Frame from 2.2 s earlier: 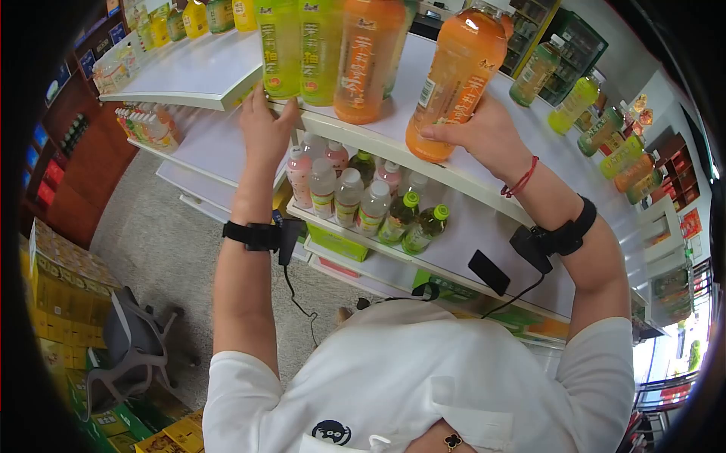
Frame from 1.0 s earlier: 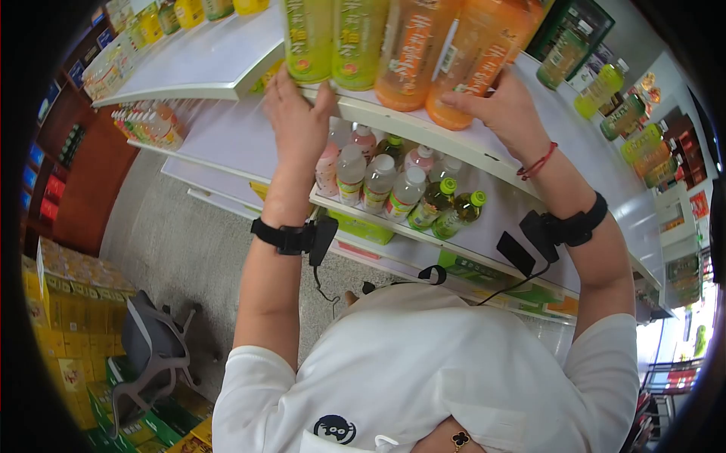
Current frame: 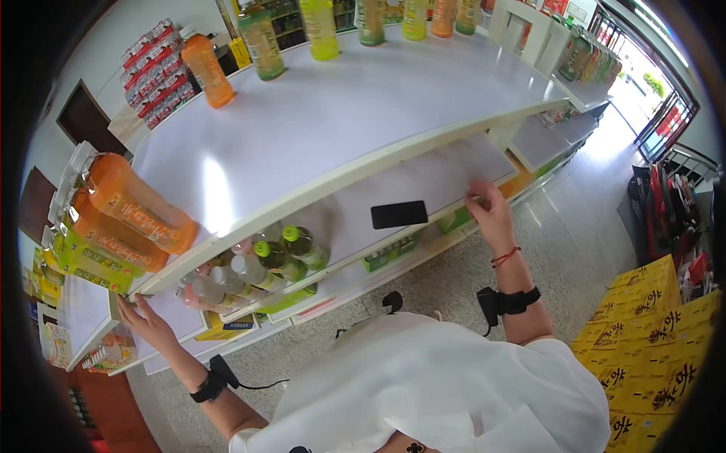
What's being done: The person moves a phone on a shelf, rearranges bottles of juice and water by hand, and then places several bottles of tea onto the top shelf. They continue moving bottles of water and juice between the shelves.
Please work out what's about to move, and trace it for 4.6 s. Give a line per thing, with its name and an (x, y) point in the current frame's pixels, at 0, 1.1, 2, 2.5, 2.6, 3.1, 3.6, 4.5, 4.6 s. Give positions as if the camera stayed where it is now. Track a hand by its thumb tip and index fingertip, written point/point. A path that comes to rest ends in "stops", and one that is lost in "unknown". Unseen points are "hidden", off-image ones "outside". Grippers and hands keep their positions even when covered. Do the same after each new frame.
white-capped clear water bottle: hidden (554, 116) (554, 116) (554, 116) (554, 116) (554, 116) (555, 117) (563, 128) (563, 133)
left hand: (136, 296)/(118, 294) (462, 153)/(445, 118) (569, 93)/(569, 77) (590, 147)/(585, 133) (590, 158)/(584, 145) (569, 186)/(558, 179) (552, 147)/(541, 146) (546, 145)/(537, 147) (546, 143)/(537, 145)
right hand: (468, 200)/(470, 186) (561, 274)/(558, 273) (596, 197)/(593, 197) (592, 151)/(588, 149) (589, 140)/(584, 138) (554, 97)/(553, 91) (549, 100)/(548, 94) (562, 122)/(557, 117) (562, 126)/(557, 121)

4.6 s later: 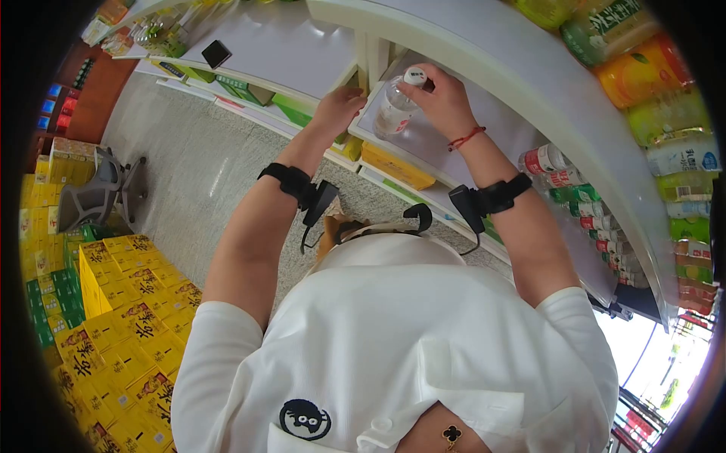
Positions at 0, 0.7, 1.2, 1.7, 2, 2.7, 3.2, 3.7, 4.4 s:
white-capped clear water bottle: (398, 105) (380, 91) (378, 86) (384, 94) (382, 93) (384, 95) (384, 95) (379, 93) (378, 93)
red-capped water bottle: (542, 160) (542, 160) (542, 160) (542, 160) (539, 159) (412, 90) (395, 77) (398, 71) (398, 65)
left hand: (365, 98)/(361, 92) (366, 69)/(368, 64) (384, 112)/(388, 87) (392, 120)/(390, 94) stops
right hand: (401, 87)/(407, 74) (376, 73)/(385, 59) (381, 81)/(389, 73) (568, 147)/(573, 142) (564, 148)/(566, 144) (433, 79)/(437, 74) (387, 67)/(391, 64) (414, 72)/(418, 65) (590, 164)/(597, 157)

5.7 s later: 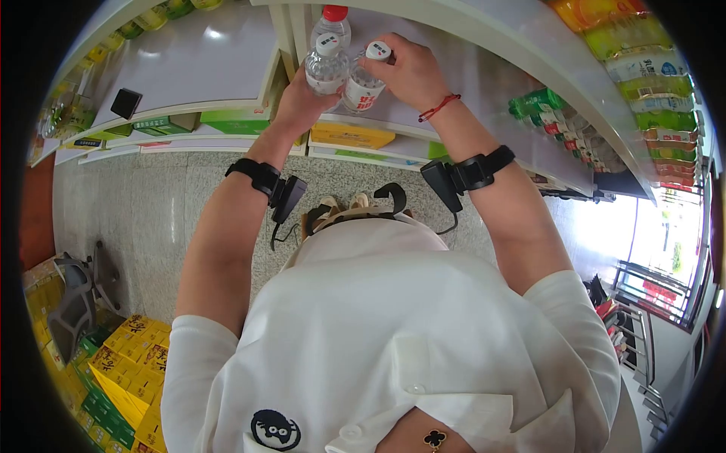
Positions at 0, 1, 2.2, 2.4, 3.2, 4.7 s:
green soda bottle with yellow cap: (533, 104) (533, 104) (453, 69) (406, 60) (369, 41) (375, 39)
left hand: (343, 94)/(325, 61) (351, 102)/(313, 60) (355, 120)/(301, 101) stops
right hand: (362, 64)/(373, 53) (510, 86)/(518, 84) (472, 54)/(474, 44) (412, 44)/(416, 32) (370, 32)/(370, 19) (496, 84)/(496, 70)

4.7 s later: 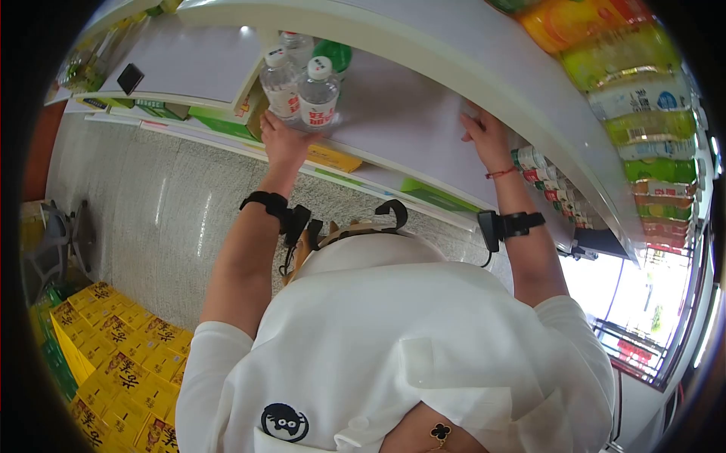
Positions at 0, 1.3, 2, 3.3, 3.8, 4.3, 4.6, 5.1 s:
green-capped water bottle: hidden (457, 129) (355, 107) stops
red-capped water bottle: hidden (536, 171) (536, 171) (536, 171) (532, 170) (436, 112) (390, 93) (370, 65)
left hand: (319, 135)/(265, 111) (316, 150)/(307, 141) (334, 149)/(326, 134) (352, 139)/(325, 132) (356, 140)/(331, 133) (355, 138)/(330, 132) (352, 139)/(326, 130) (348, 138)/(323, 132)
right hand: (461, 117)/(467, 102) (469, 117)/(480, 108) (352, 96)/(377, 82) (562, 168)/(567, 168) (556, 157)/(559, 152) (454, 90)/(456, 79) (390, 69)/(398, 55) (359, 65)/(369, 57)

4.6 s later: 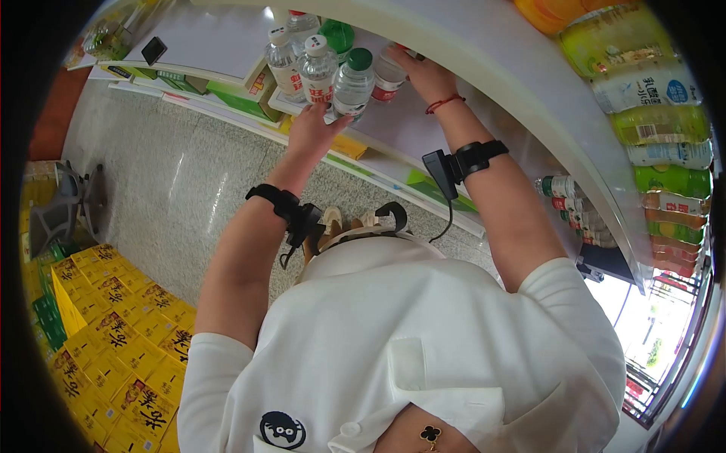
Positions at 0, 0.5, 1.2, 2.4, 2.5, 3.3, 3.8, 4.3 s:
red-capped water bottle: (389, 75) (372, 47) (374, 51) stops
green-capped water bottle: (556, 186) (556, 186) (556, 186) (554, 181) (546, 172) (390, 97) stops
left hand: (350, 119)/(327, 109) (346, 117)/(324, 111) (346, 119)/(325, 112) (355, 110)/(331, 99) (353, 110)/(329, 100) (350, 118)/(330, 104) (355, 122)/(327, 102) (372, 124)/(335, 104)
right hand: (388, 51)/(400, 38) (358, 45)/(370, 39) (372, 52)/(382, 43) (573, 179)/(580, 168) (563, 168)/(573, 158) (388, 84)/(405, 81) (437, 117)/(448, 102) (593, 204)/(598, 199)

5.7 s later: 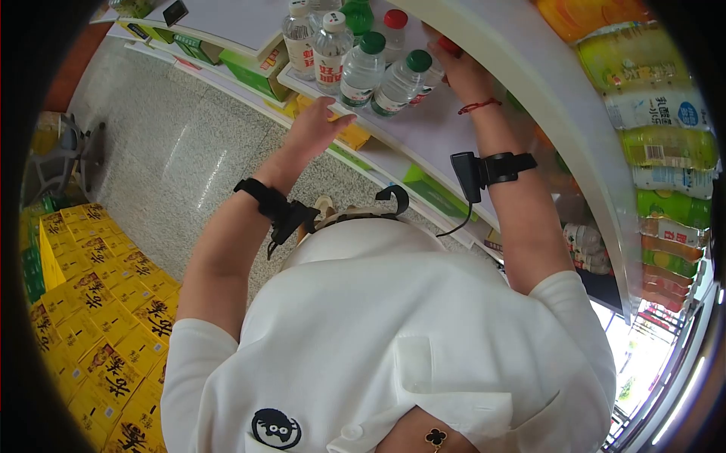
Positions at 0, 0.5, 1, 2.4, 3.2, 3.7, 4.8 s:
red-capped water bottle: (430, 75) (425, 52) (428, 62) stops
left hand: (354, 119)/(329, 98) (373, 130)/(359, 113) (360, 123)/(350, 108) (354, 108)/(335, 103) (355, 110)/(335, 104) (357, 114)/(333, 101) (381, 126)/(344, 100)
right hand: (426, 46)/(443, 35) (422, 43)/(433, 35) (444, 68)/(447, 67) (399, 119)/(413, 83) (393, 124)/(406, 76) (421, 140)/(439, 105) (583, 218)/(592, 215)

